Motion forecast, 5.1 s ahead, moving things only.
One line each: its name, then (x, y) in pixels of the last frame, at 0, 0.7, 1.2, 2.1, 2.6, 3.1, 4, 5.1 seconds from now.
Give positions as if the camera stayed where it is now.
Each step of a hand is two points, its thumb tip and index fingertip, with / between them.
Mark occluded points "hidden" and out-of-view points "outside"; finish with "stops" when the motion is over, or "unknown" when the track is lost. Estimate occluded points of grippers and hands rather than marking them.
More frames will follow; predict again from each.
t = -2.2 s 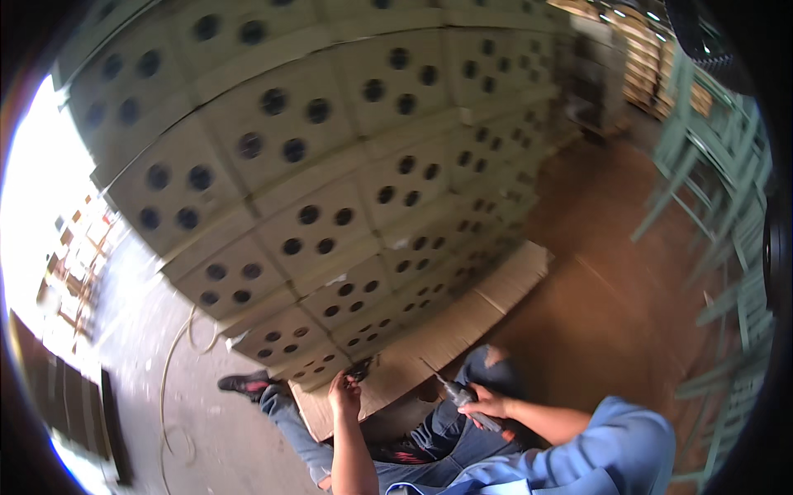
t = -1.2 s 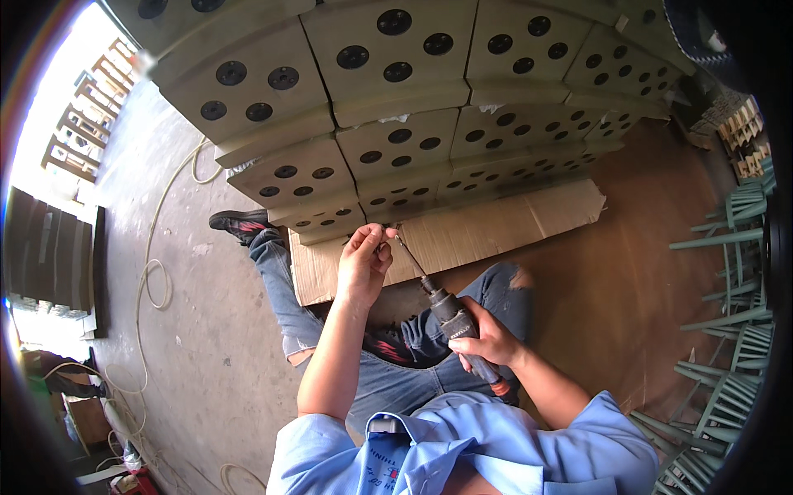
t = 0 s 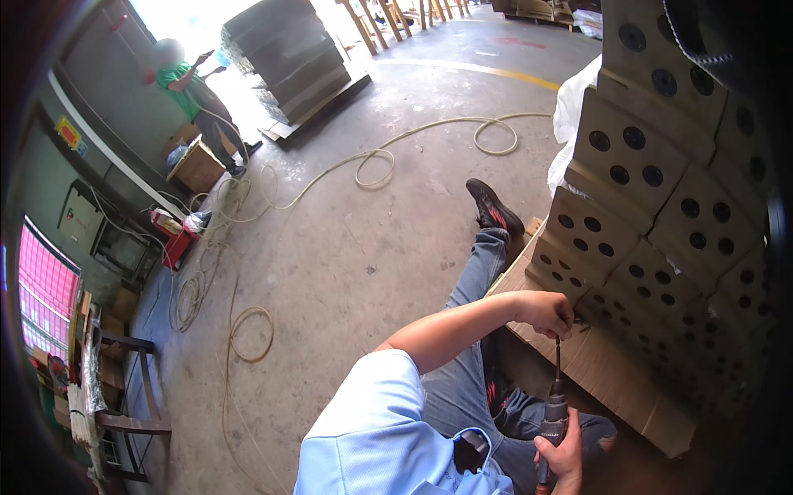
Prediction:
grey pneumatic screwdriver: (553, 427) (573, 422) (649, 382) (658, 358) (660, 350) (662, 352) (648, 411) (660, 376)
handful of small black screws: hidden (589, 306) (672, 265) (651, 279) (638, 287) (637, 270) (680, 268) hidden
left hand: (570, 337)/(561, 339) (602, 289)/(605, 304) (684, 244)/(687, 260) (656, 253)/(663, 261) (651, 269)/(653, 267) (645, 247)/(651, 256) (696, 245)/(691, 264) (692, 253)/(696, 265)
right hand: (538, 439)/(558, 407) (562, 435)/(572, 401) (669, 376)/(640, 365) (676, 347)/(648, 345) (679, 332)/(650, 336) (685, 335)/(661, 331) (659, 414)/(629, 403) (679, 367)/(653, 358)

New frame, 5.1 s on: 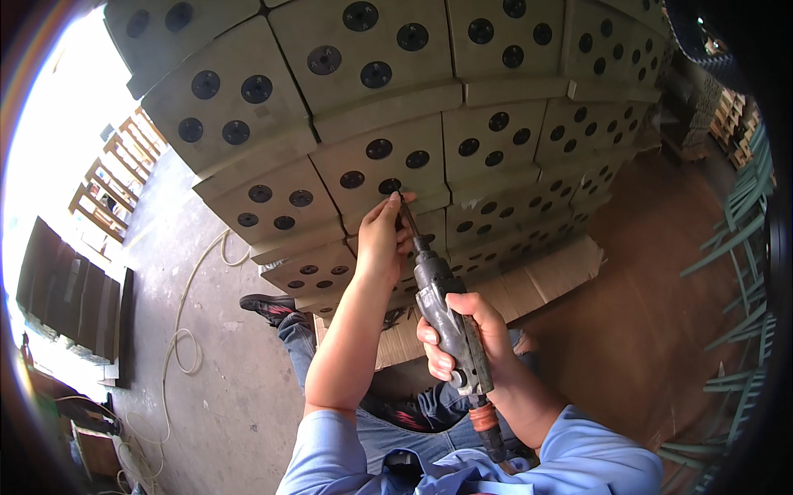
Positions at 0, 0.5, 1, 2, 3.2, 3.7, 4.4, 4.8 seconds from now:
grey pneumatic screwdriver: (446, 317) (435, 302) (442, 296) (477, 352) (473, 302) (467, 290) (463, 285) (480, 322)
left hand: (394, 199)/(409, 199) (380, 259)/(386, 250) (376, 259)/(378, 248) (389, 210)/(396, 206) (400, 234)/(408, 227) (397, 244)/(408, 238) (393, 242)/(401, 238) (383, 210)/(393, 217)
right hand: (455, 292)/(424, 315) (440, 275)/(415, 302) (452, 272)/(421, 296) (483, 352)/(463, 357) (481, 279)/(452, 303) (472, 262)/(447, 288) (461, 254)/(443, 280) (478, 305)/(456, 318)

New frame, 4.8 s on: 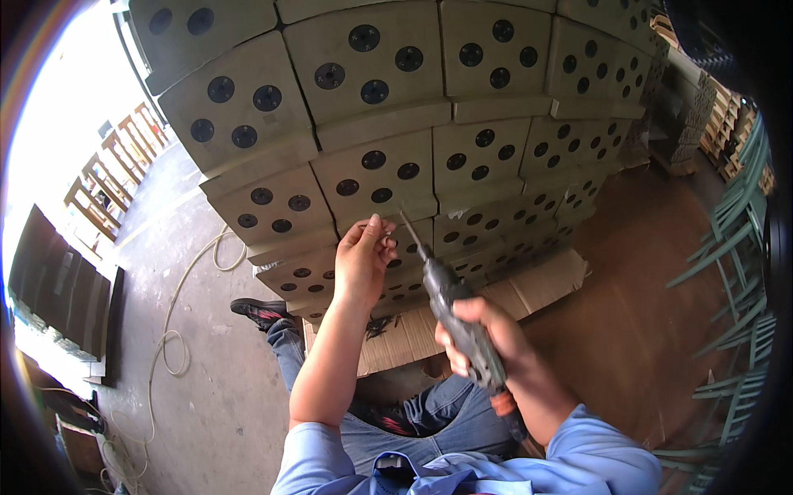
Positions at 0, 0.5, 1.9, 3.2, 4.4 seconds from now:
grey pneumatic screwdriver: (461, 322) (476, 339) (465, 291) (455, 277) (438, 398)
handful of small black screws: (384, 240) (402, 229) hidden hidden hidden
handful of small black screws: hidden hidden hidden (370, 329) (354, 338)
left hand: (373, 219)/(382, 225) (393, 209)/(400, 221) (396, 287)/(401, 296) (375, 339)/(360, 326) (349, 332)/(352, 333)
right hand: (459, 305)/(439, 319) (480, 337)/(456, 342) (467, 265)/(445, 289) (457, 257)/(441, 280) (431, 406)/(426, 386)

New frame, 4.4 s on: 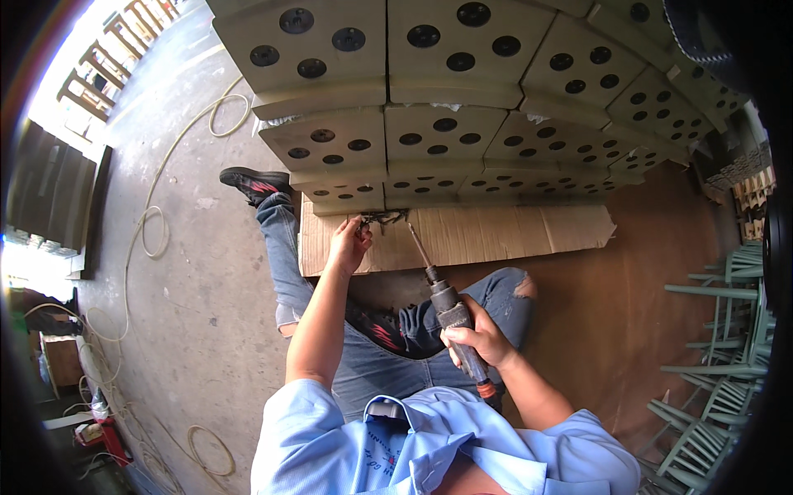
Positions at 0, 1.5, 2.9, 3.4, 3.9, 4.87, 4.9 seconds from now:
grey pneumatic screwdriver: (456, 324) (441, 327) (459, 320) (546, 248) (564, 214) (549, 183) (548, 183)
handful of small black screws: (362, 226) (361, 224) (396, 207) (476, 86) (457, 113) (428, 158) (427, 159)
left hand: (357, 218)/(360, 219) (376, 230)/(370, 231) (391, 178)/(402, 186) (471, 38)/(483, 60) (464, 30)/(480, 49) (427, 132)/(441, 133) (424, 134)/(440, 135)
right hand: (448, 334)/(444, 306) (432, 345)/(429, 315) (461, 335)/(442, 300) (571, 218)/(509, 224) (591, 168)/(539, 186) (566, 122)/(523, 145) (565, 121)/(522, 145)

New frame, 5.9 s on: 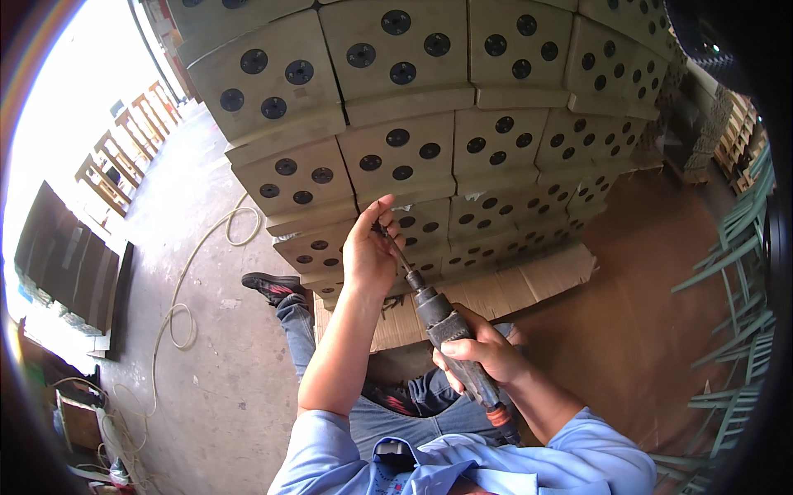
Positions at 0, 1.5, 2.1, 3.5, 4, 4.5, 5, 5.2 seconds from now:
grey pneumatic screwdriver: (451, 337) (456, 341) (463, 325) (443, 267) (434, 268) (429, 261) (424, 255) (424, 254)
handful of small black screws: (382, 230) (390, 241) (398, 230) hidden hidden hidden hidden hidden
left hand: (374, 206)/(389, 201) (383, 214)/(390, 210) (393, 198)/(404, 198) (411, 211)/(416, 205) (402, 215)/(411, 215) (397, 223)/(403, 223) (397, 228)/(400, 225) (397, 232)/(399, 226)
right hand: (446, 348)/(435, 328) (450, 347)/(443, 332) (469, 317)/(444, 322) (453, 226)/(413, 248) (445, 224)/(401, 246) (438, 218)/(397, 237) (430, 218)/(409, 242) (430, 217)/(410, 243)

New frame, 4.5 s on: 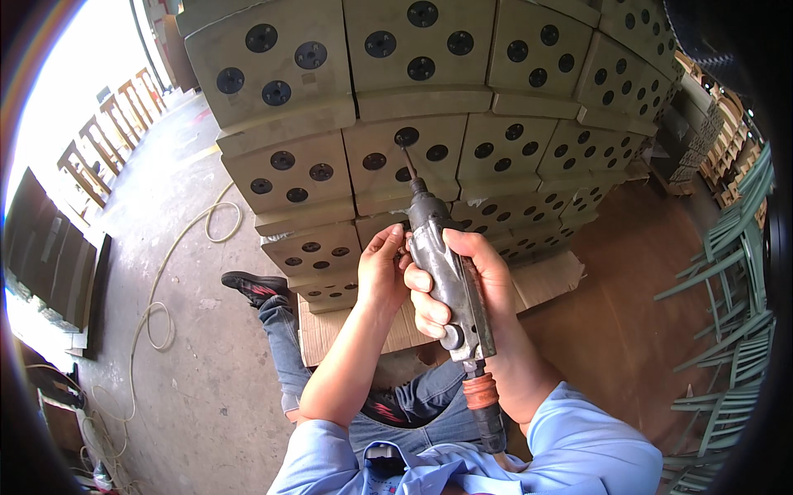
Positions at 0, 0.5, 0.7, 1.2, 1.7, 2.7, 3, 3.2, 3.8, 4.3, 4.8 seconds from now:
grey pneumatic screwdriver: (445, 272) (440, 266) (439, 264) (442, 261) (438, 262) (435, 259) (435, 260) (436, 259) (441, 259) stops
left hand: (396, 226)/(402, 227) (396, 232)/(398, 229) (396, 236)/(397, 230) (393, 237)/(394, 230) (391, 239)/(397, 240) (381, 242)/(388, 247) (378, 244)/(389, 247) (378, 245)/(389, 250) (369, 252)/(382, 253) (367, 256)/(384, 257) (370, 255)/(382, 260)
right hand: (456, 227)/(410, 245) (449, 226)/(423, 252) (448, 226)/(424, 253) (454, 217)/(428, 247) (446, 221)/(422, 250) (444, 220)/(417, 247) (441, 221)/(417, 252) (440, 222)/(418, 254) (446, 218)/(422, 260) (440, 220)/(415, 261) (447, 219)/(422, 258)

